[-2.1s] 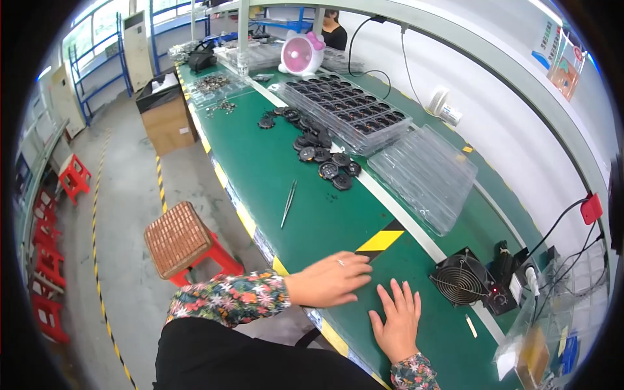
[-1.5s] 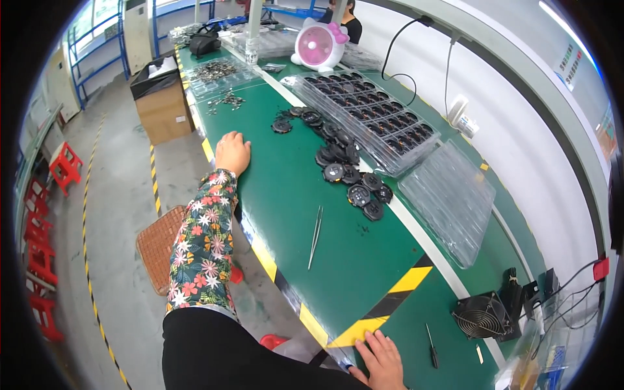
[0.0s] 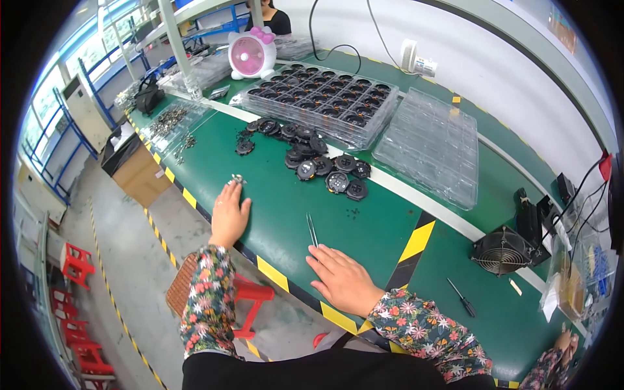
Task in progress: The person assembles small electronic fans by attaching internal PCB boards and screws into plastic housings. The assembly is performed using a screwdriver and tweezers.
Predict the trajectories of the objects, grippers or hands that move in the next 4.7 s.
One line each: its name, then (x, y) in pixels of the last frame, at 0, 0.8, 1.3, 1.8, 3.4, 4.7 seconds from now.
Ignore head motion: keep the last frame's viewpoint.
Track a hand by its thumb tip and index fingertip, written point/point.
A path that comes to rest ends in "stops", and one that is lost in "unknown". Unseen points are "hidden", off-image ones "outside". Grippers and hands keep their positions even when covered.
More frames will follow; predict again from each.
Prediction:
metal tweezers: (313, 234) (350, 276) (359, 276) (382, 288) (431, 263) (432, 269)
left hand: (250, 201)/(241, 185) (264, 170)/(264, 163) (260, 160)/(256, 159) (288, 162)/(285, 162) (388, 259)/(391, 251) (326, 192)/(323, 188)
right hand: (319, 284)/(315, 259) (373, 305)/(357, 291) (371, 308)/(364, 294) (384, 309)/(381, 299) (426, 266)/(424, 260) (425, 267)/(424, 258)

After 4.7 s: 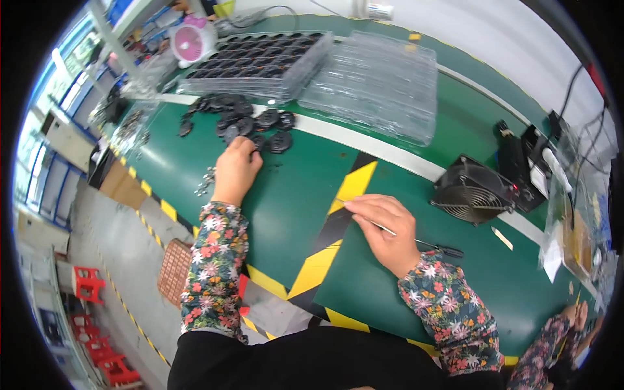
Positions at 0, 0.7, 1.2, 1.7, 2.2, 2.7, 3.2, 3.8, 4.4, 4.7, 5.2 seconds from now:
metal tweezers: (371, 219) (369, 217) (369, 220) (369, 220) (373, 221) (380, 232) (373, 237) (365, 244) stops
small black flexible circuit board: hidden hidden (215, 174) (206, 178) (255, 195) (327, 220) (333, 223) (335, 230) stops
left hand: (259, 153)/(255, 150) (212, 181)/(211, 174) (222, 175)/(219, 169) (213, 164)/(212, 165) (258, 180)/(255, 179) (292, 216)/(290, 210) (324, 239)/(333, 224) stops
right hand: (362, 217)/(355, 207) (368, 216)/(361, 205) (364, 220)/(356, 207) (365, 217)/(355, 206) (368, 220)/(360, 209) (376, 231)/(369, 219) (369, 237)/(362, 226) (365, 244)/(355, 235) (365, 247)/(353, 238) (365, 248)/(352, 239) (365, 245)/(356, 237)

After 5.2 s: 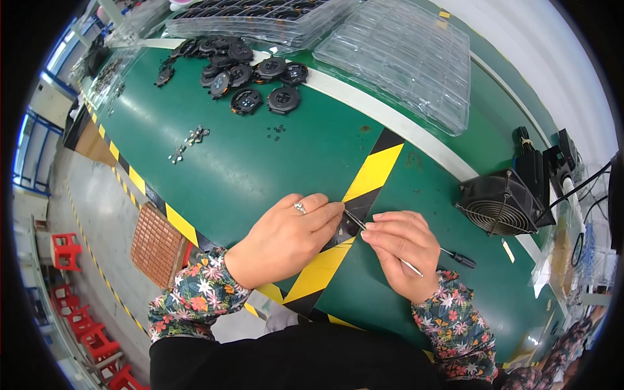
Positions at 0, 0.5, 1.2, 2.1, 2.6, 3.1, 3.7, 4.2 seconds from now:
metal tweezers: (383, 243) (383, 245) (381, 245) (381, 244) (395, 227) (351, 196) (351, 193) hidden
small black flexible circuit board: (344, 221) (342, 222) (341, 220) (340, 221) (336, 221) (324, 240) stops
small black flexible circuit board: hidden hidden hidden hidden hidden hidden (197, 128) (170, 118)
left hand: (327, 236)/(338, 216) (329, 230)/(346, 215) (327, 231)/(344, 215) (325, 230)/(341, 216) (321, 234)/(337, 220) (261, 181)/(260, 175) (197, 127)/(195, 122) (167, 111)/(172, 114)
right hand: (377, 244)/(371, 236) (383, 248)/(375, 243) (380, 248)/(372, 243) (379, 246)/(373, 241) (391, 226)/(385, 217) (349, 199)/(341, 189) (352, 196)/(343, 186) unknown

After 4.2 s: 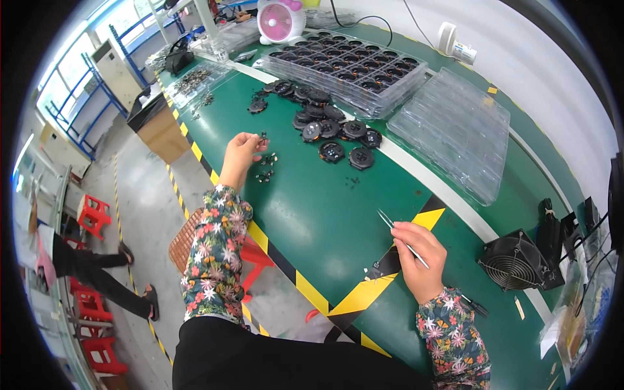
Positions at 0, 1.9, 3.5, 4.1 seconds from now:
metal tweezers: hidden (382, 204) (382, 237) (382, 237)
small black flexible circuit board: (262, 142) (350, 216) stops
left hand: (261, 135)/(264, 139) (340, 242)/(352, 224) (345, 244)/(354, 223) (345, 244)/(355, 221)

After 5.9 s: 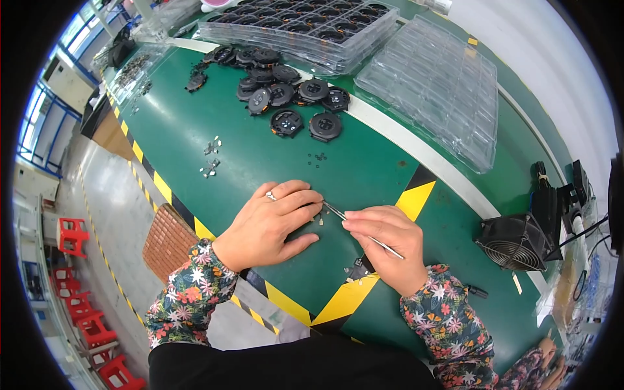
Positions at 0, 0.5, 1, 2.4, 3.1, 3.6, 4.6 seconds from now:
metal tweezers: (364, 230) (369, 226) (366, 221) (379, 209) (386, 204) (377, 176) (363, 177)
small black flexible circuit board: (320, 212) (324, 204) (320, 220) (320, 212) (312, 228) stops
small black flexible circuit board: (210, 169) (210, 169) (210, 169) (210, 169) (210, 167) (257, 174) (306, 198)
left hand: (314, 237)/(321, 210) (314, 228)/(322, 201) (314, 236)/(325, 214) (309, 226)/(322, 210) (217, 167)/(213, 160) (253, 161)/(253, 165) (299, 210)/(307, 197)
right hand: (360, 232)/(353, 224) (366, 221)/(359, 217) (370, 220)/(365, 213) (384, 210)/(377, 198) (390, 203)/(384, 192) (373, 175)/(370, 162) (359, 178)/(355, 166)

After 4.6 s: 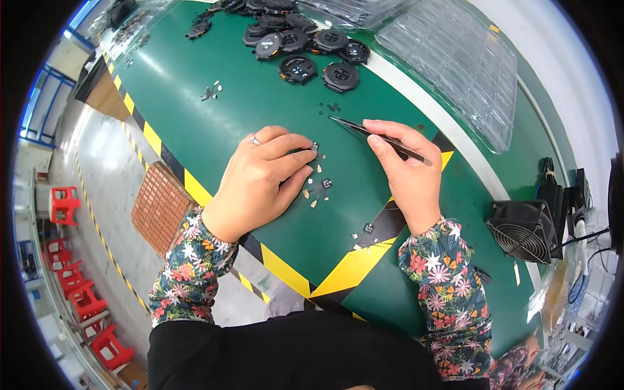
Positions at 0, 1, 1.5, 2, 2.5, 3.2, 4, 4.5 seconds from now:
metal tweezers: (380, 138) (377, 175) (377, 177) (372, 177) (364, 185) (374, 180) (378, 166) (381, 165)
small black flexible circuit board: (314, 155) (319, 157) (319, 156) (318, 157) (315, 156) (319, 157) (311, 162) (291, 176)
left hand: (305, 169)/(315, 154) (312, 176)/(322, 161) (309, 177)/(324, 159) (303, 175)/(321, 158) (299, 170)/(318, 155) (303, 170)/(319, 159) (300, 177)/(312, 166) (221, 100)/(221, 89)
right hand: (375, 139)/(372, 125) (376, 179)/(370, 164) (370, 181)/(367, 167) (368, 179)/(362, 166) (363, 185)/(355, 177) (370, 186)/(365, 175) (381, 173)/(375, 162) (382, 168)/(376, 157)

